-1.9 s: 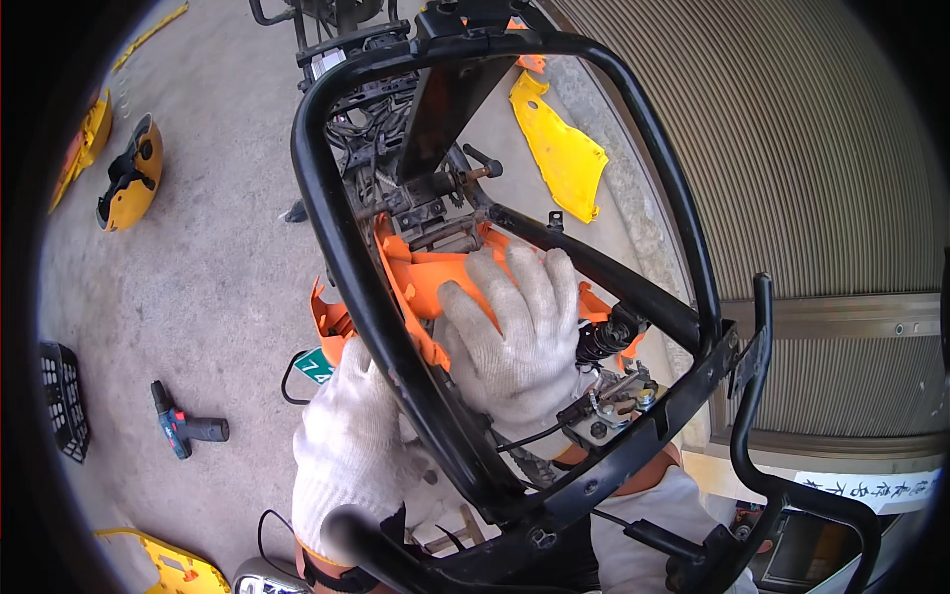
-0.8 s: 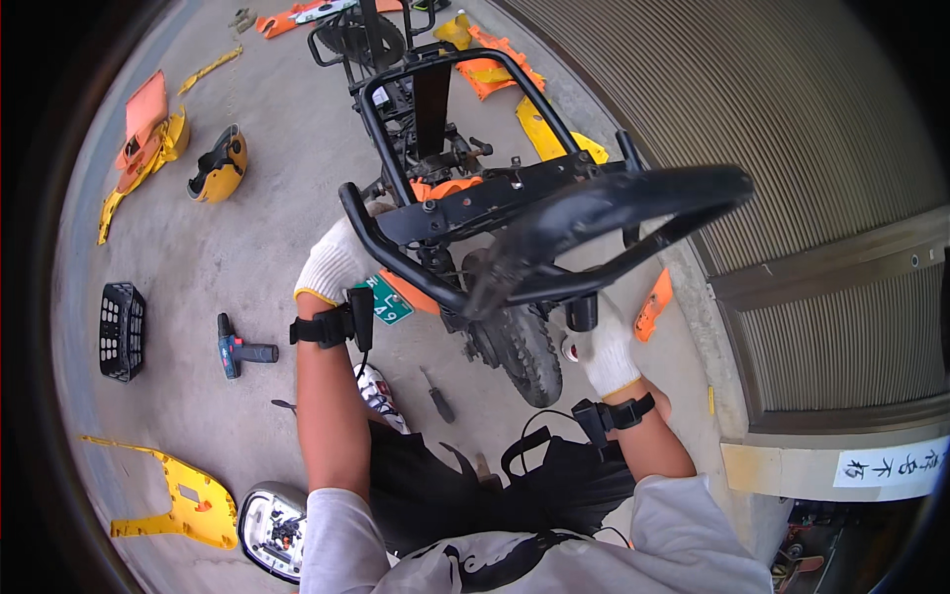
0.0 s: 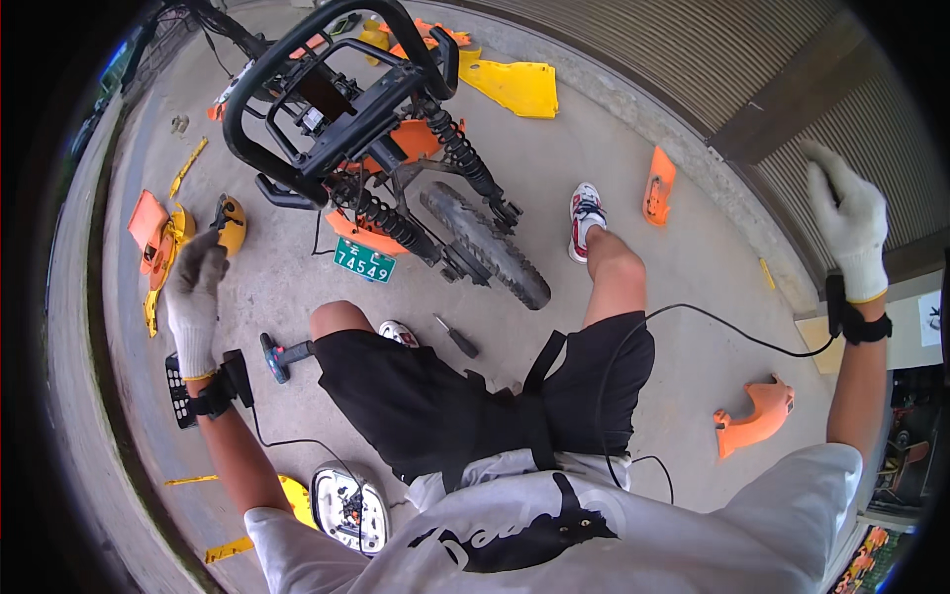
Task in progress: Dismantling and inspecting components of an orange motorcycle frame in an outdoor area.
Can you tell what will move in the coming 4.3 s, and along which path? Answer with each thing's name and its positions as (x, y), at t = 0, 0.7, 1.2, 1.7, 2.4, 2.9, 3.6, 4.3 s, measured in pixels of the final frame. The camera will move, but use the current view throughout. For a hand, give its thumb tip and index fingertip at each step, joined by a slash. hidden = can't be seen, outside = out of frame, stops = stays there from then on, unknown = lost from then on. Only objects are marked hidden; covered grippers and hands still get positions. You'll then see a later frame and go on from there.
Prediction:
left hand: (215, 253)/(214, 236) (296, 26)/(291, 12) outside (318, 24)/outside (348, 164)/(354, 112) (353, 156)/(362, 120) (359, 161)/(353, 134) (373, 116)/(378, 138)
right hand: (820, 176)/(814, 154) (596, 214)/(600, 207) (517, 241)/(522, 219) (499, 248)/(510, 225) (460, 247)/(467, 196) (467, 243)/(477, 191) (461, 236)/(462, 197) (442, 216)/(443, 181)

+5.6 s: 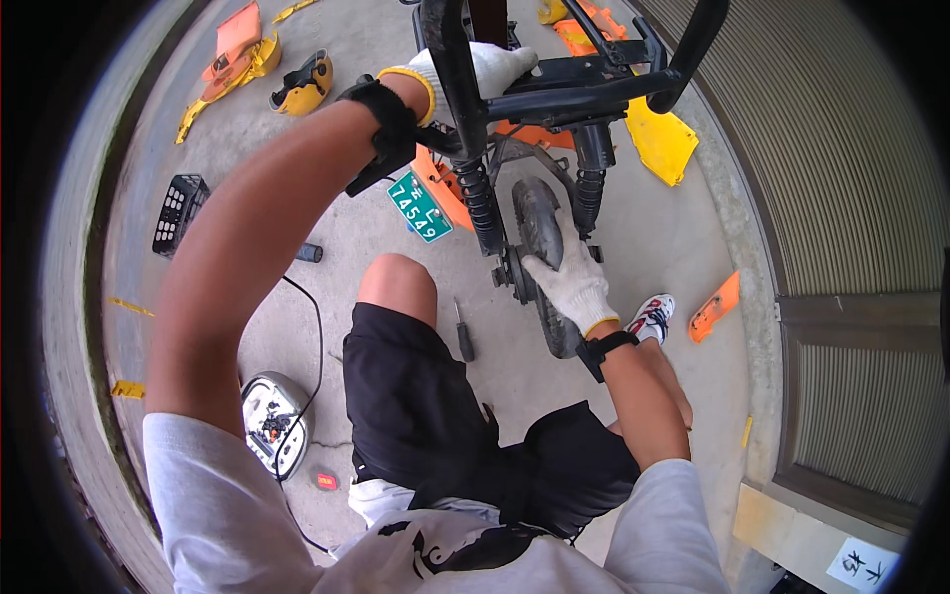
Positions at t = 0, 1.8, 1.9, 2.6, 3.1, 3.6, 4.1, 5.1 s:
left hand: (510, 96)/(513, 78) (476, 74)/(476, 67) (471, 78)/(482, 62) (433, 139)/(428, 101) (469, 158)/(492, 105) (657, 42)/(609, 59) (594, 48)/(523, 29) (660, 81)/(555, 74)
right hand: (531, 264)/(566, 212) (657, 480)/(659, 476) (645, 487)/(644, 486) (625, 466)/(621, 472) outside outside outside (835, 433)/(817, 444)

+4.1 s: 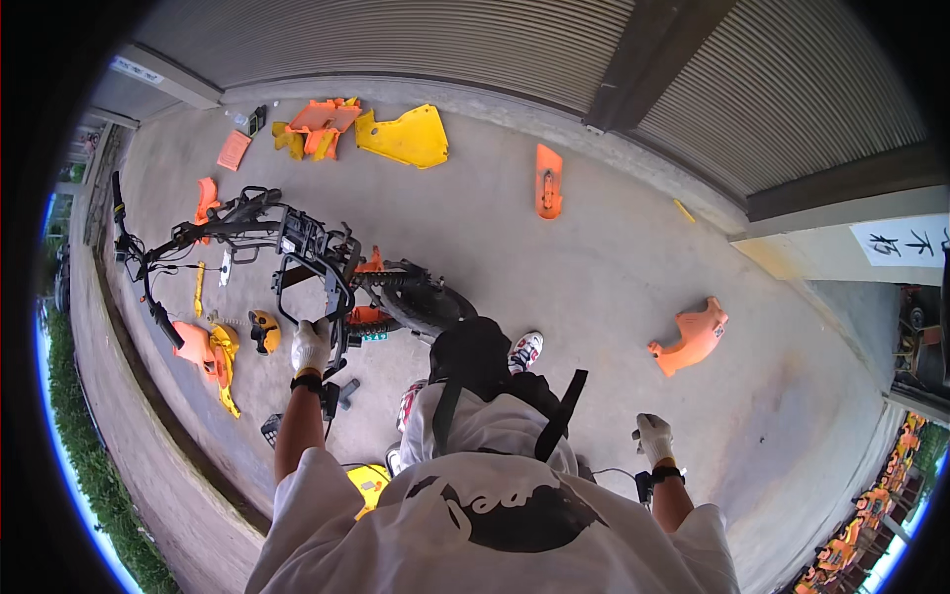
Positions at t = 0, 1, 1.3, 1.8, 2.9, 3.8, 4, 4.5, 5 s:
left hand: (324, 319)/(312, 330) (337, 322)/(330, 345) (331, 318)/(336, 347) (331, 322)/(330, 332) (407, 253)/(415, 260) (387, 251)/(394, 251) (391, 258)/(398, 256) (401, 249)/(407, 246) (401, 249)/(409, 244)
right hand: (640, 416)/(637, 419) (610, 242)/(613, 253) (552, 166)/(559, 176) (465, 94)/(476, 100) (340, 214)/(346, 212) (348, 294)/(337, 298) (345, 304)/(335, 304) (336, 311)/(334, 314) (331, 323)/(331, 325)

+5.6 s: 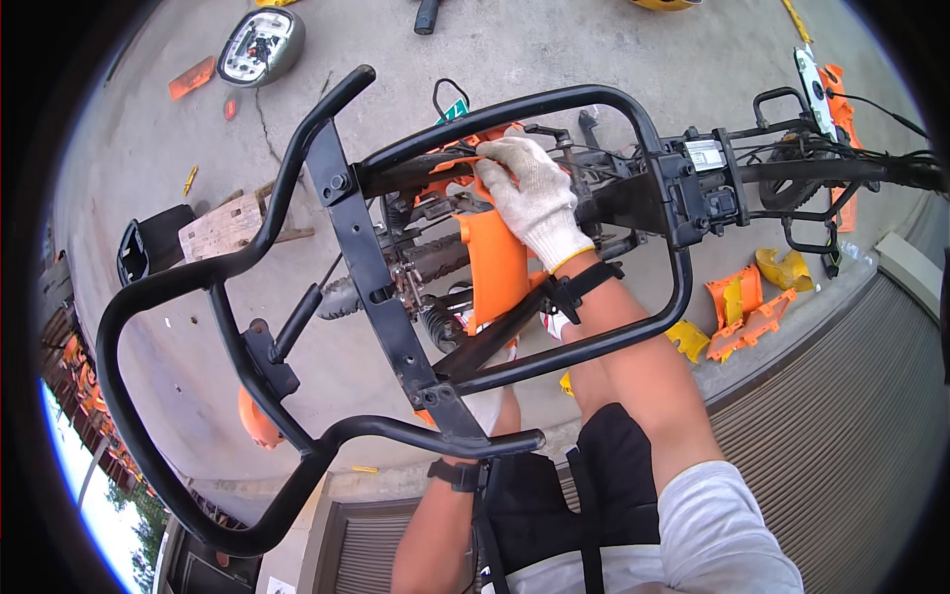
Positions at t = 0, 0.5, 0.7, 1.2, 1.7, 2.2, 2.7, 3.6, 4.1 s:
orange plastic inner fender: (496, 260) (500, 256) (499, 259) (497, 250) (502, 256) (485, 256) (495, 239) (491, 249) (488, 261)
left hand: (496, 361)/(483, 336) (504, 364)/(495, 337) (487, 378)/(479, 355) (359, 254)/(346, 233) (427, 182)/(411, 171) (422, 242)/(426, 235) (476, 214)/(495, 206) (468, 245)/(472, 218) (380, 349)/(375, 334)
right hand: (484, 166)/(488, 150) (488, 168)/(493, 157) (497, 174)/(493, 158) (497, 149)/(499, 154) (492, 160)/(496, 161) (477, 186)/(489, 157) (566, 286)/(549, 278) (481, 314)/(471, 314) (484, 327)/(487, 324)

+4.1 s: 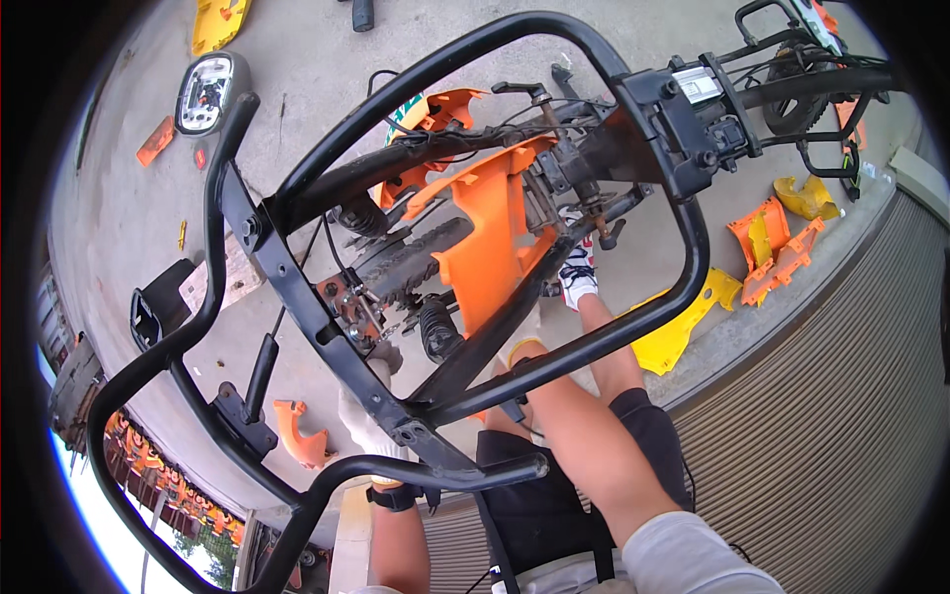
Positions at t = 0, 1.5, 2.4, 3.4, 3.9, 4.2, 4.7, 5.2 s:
orange plastic inner fender: (487, 245) (493, 226) (500, 231) (488, 253) (472, 270) (476, 253) (478, 263) (481, 251)
left hand: (379, 368)/(374, 352) (475, 301)/(472, 284) (470, 185)/(469, 157) (469, 226)/(469, 184) (444, 209)/(436, 187) (473, 206)/(471, 171) (457, 247)/(464, 205) (448, 217)/(451, 231)
right hand: (496, 316)/(500, 311) (503, 308)/(505, 309) (526, 162)/(527, 141) (497, 193)/(496, 157) (449, 174)/(451, 166) (501, 172)/(484, 155) (487, 195)/(465, 183) (511, 177)/(515, 136)

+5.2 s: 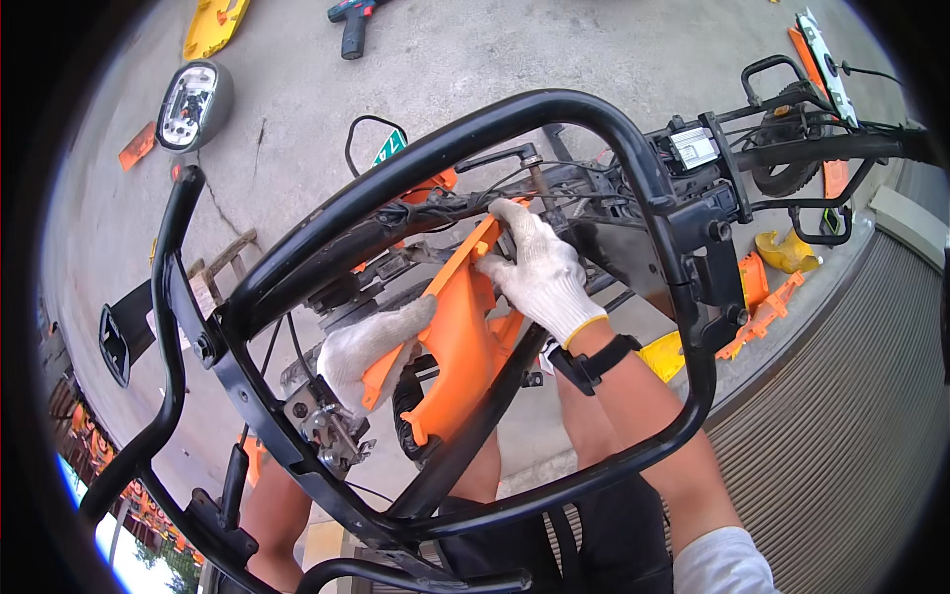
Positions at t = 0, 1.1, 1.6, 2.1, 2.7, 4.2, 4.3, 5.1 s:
orange plastic inner fender: (460, 339) (460, 344) (463, 351) (449, 379) (453, 392) (459, 336) (458, 334) (441, 327)
left hand: (426, 309)/(429, 320) (414, 387)/(416, 339) (419, 403)/(432, 388) (408, 381)/(406, 379) (398, 428)/(402, 393) (383, 357)/(377, 322) (381, 353)/(373, 319) (341, 319)/(339, 308)
right hand: (494, 251)/(502, 204) (457, 241)/(483, 221) (458, 239)/(471, 221) (429, 310)/(431, 305) (414, 336)/(403, 335) (507, 390)/(499, 403) (507, 389)/(502, 404) (484, 380)/(471, 380)

